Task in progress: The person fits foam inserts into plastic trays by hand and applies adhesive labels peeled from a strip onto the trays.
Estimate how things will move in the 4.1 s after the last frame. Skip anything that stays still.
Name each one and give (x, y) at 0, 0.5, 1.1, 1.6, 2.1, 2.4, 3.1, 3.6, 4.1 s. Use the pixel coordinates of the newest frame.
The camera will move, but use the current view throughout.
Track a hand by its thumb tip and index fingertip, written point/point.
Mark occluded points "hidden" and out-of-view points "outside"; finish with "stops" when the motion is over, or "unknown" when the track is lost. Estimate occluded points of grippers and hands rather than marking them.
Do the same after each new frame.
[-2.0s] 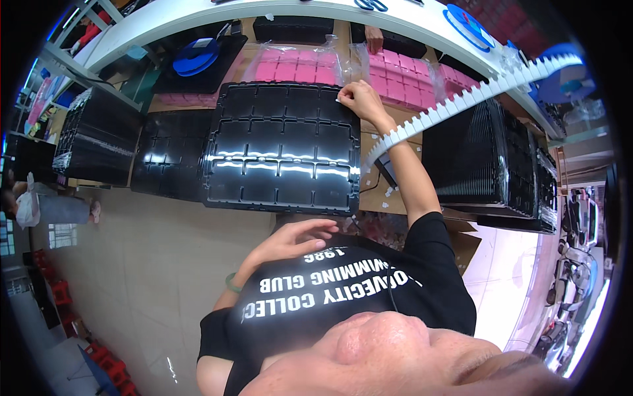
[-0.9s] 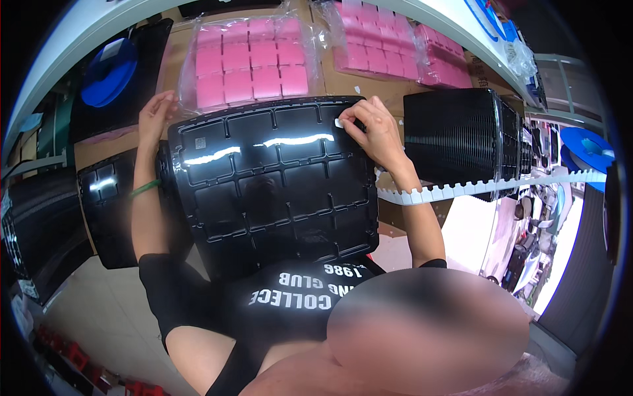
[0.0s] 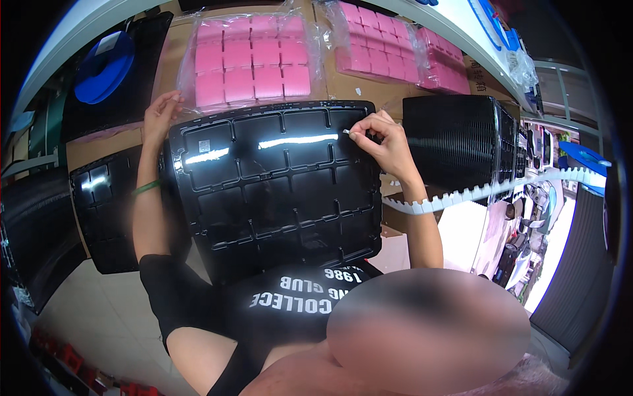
pink slotted foam insert: (252, 59) (252, 59) (252, 59) (252, 59) (247, 61) (246, 61) (247, 62) (227, 67) (251, 25)
left hand: (175, 97)/(179, 93) (208, 109)/(207, 95) (207, 114)/(207, 109) (209, 104)/(211, 96) (210, 105)/(209, 100) (211, 87)/(211, 85) (241, 29)/(240, 23) (325, 12)/(309, 11) (356, 5)/outside
right hand: (355, 138)/(357, 135) (423, 194)/(422, 194) (386, 250)/(384, 246) (396, 239)/(394, 234) (392, 249)/(390, 245) (392, 247)/(391, 242) (396, 143)/(407, 124) (273, 35)/outside outside

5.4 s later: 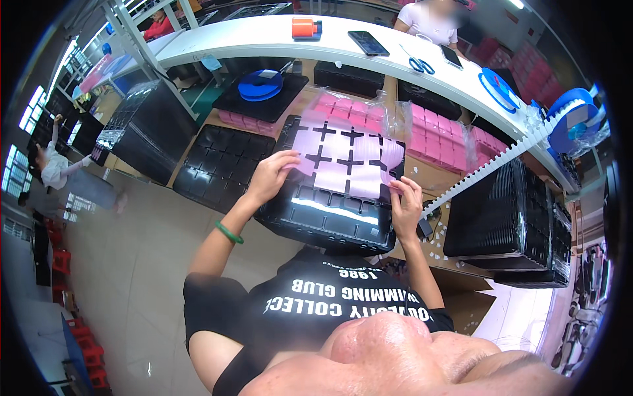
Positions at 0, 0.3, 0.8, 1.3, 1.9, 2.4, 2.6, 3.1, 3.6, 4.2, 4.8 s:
pink slotted foam insert: (346, 160) (341, 168) (339, 169) (336, 173) (334, 172) (334, 173) (336, 175) (334, 179) (332, 180) (335, 183) (330, 177)
left hand: (290, 166)/(297, 161) (279, 185)/(289, 176) (272, 191)/(280, 182) (266, 193)/(275, 182) (264, 192)/(271, 185) (256, 198)/(267, 189) (261, 207)/(270, 191) (259, 203)/(262, 196) (266, 207)/(267, 200) (276, 207)/(278, 203) (281, 199)/(280, 197)
right hand: (394, 189)/(394, 184) (393, 204)/(391, 198) (390, 218)/(388, 211) (385, 221)/(385, 214) (386, 225)/(385, 220) (384, 226)/(382, 220) (383, 228)/(382, 222) (371, 242)/(375, 236) (374, 241)/(377, 235) (377, 239)/(379, 235) (362, 225)/(363, 222)

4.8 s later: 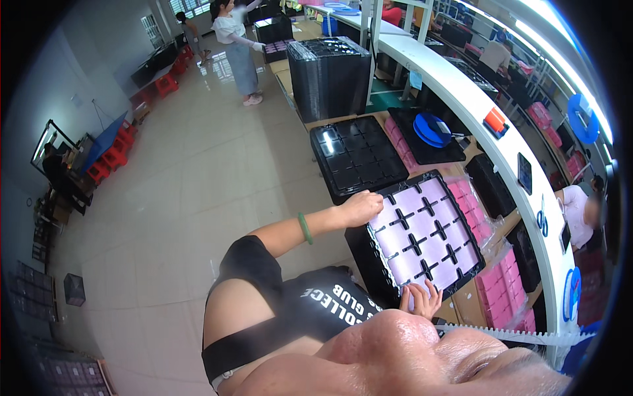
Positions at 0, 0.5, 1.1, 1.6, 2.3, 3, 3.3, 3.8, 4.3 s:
left hand: (374, 215)/(375, 212) (376, 215)/(376, 209) (386, 218)/(391, 211) (408, 271)/(412, 264) (405, 312)/(413, 300) (398, 288)/(406, 277) (374, 214)/(378, 208) (420, 218)/(425, 207) (430, 218)/(438, 208)

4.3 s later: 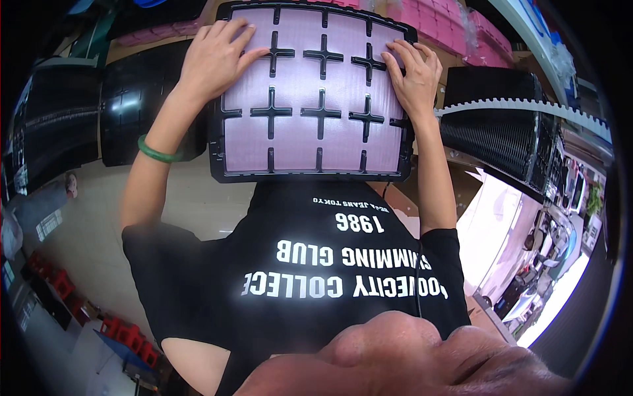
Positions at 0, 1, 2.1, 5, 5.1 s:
black plastic tray: (316, 89) (321, 71) (287, 67) (324, 71) (323, 68)
pink slotted foam insert: (316, 89) (321, 71) (284, 72) (323, 70) (323, 67)
left hand: (260, 51)/(254, 27) (280, 11)/outside (286, 20)/outside (266, 13)/outside (264, 13)/outside
right hand: (384, 56)/(393, 48) (401, 33)/(417, 19) (401, 44)/(406, 19) (396, 36)/(407, 16) (394, 35)/(406, 15)

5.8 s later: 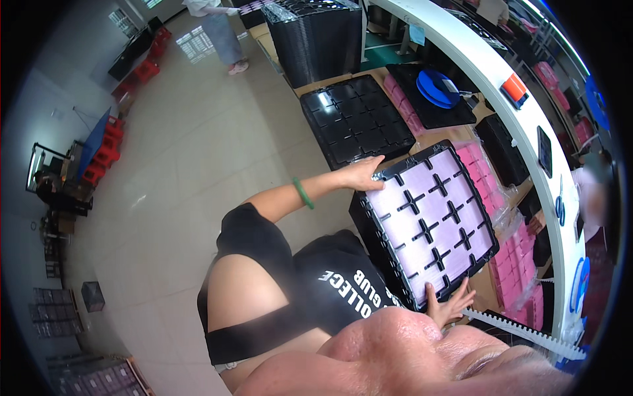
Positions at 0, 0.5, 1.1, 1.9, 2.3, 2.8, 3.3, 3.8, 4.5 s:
black plastic tray: (430, 223) (430, 221) (383, 83) (355, 115) (360, 122) (376, 143) stops
pink slotted foam insert: (430, 223) (431, 221) (385, 88) hidden hidden hidden hidden hidden hidden
white label strip: (524, 334) (524, 334) (524, 334) (524, 334) (524, 334) (508, 330) (488, 353) (482, 352) (486, 333)
small adhesive label: hidden hidden hidden hidden hidden hidden (416, 325) (422, 302) (419, 285)
left hand: (384, 187)/(383, 157) (391, 161)/(387, 165) (333, 27)/(347, 18) (357, 164)/(358, 157) (355, 164)/(357, 157) (409, 280)/(424, 277) (412, 323)/(406, 333) (395, 328)/(389, 334) (392, 317)/(386, 323)
right hand: (428, 287)/(468, 280) (432, 307)/(471, 301) (432, 304)/(465, 302) (431, 310)/(461, 316) (444, 317)/(466, 324) (468, 317)/(468, 314) (417, 330)/(419, 318) (425, 305)/(424, 304) (423, 288)/(426, 288)

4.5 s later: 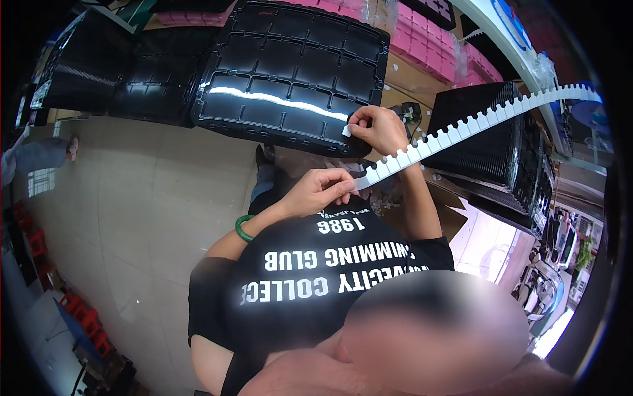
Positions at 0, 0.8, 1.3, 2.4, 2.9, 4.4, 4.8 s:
white label strip: (470, 125) (463, 125) (458, 134) (466, 145) (463, 133) (340, 151) (353, 156)
small adhesive label: (347, 131) (340, 126) (334, 126) (345, 130) hidden hidden hidden
left hand: (351, 187)/(354, 196) (346, 186)/(347, 195) (341, 188)/(344, 195) (332, 190)/(334, 199) (313, 162)/(312, 177) (244, 183)/(246, 198) (249, 183)/(250, 199)
right hand: (354, 129)/(357, 126) (346, 129)/(350, 128) (339, 122)/(343, 121) (357, 135)/(359, 134) (389, 175)/(386, 167) (251, 104)/(256, 98) (247, 106)/(252, 99)

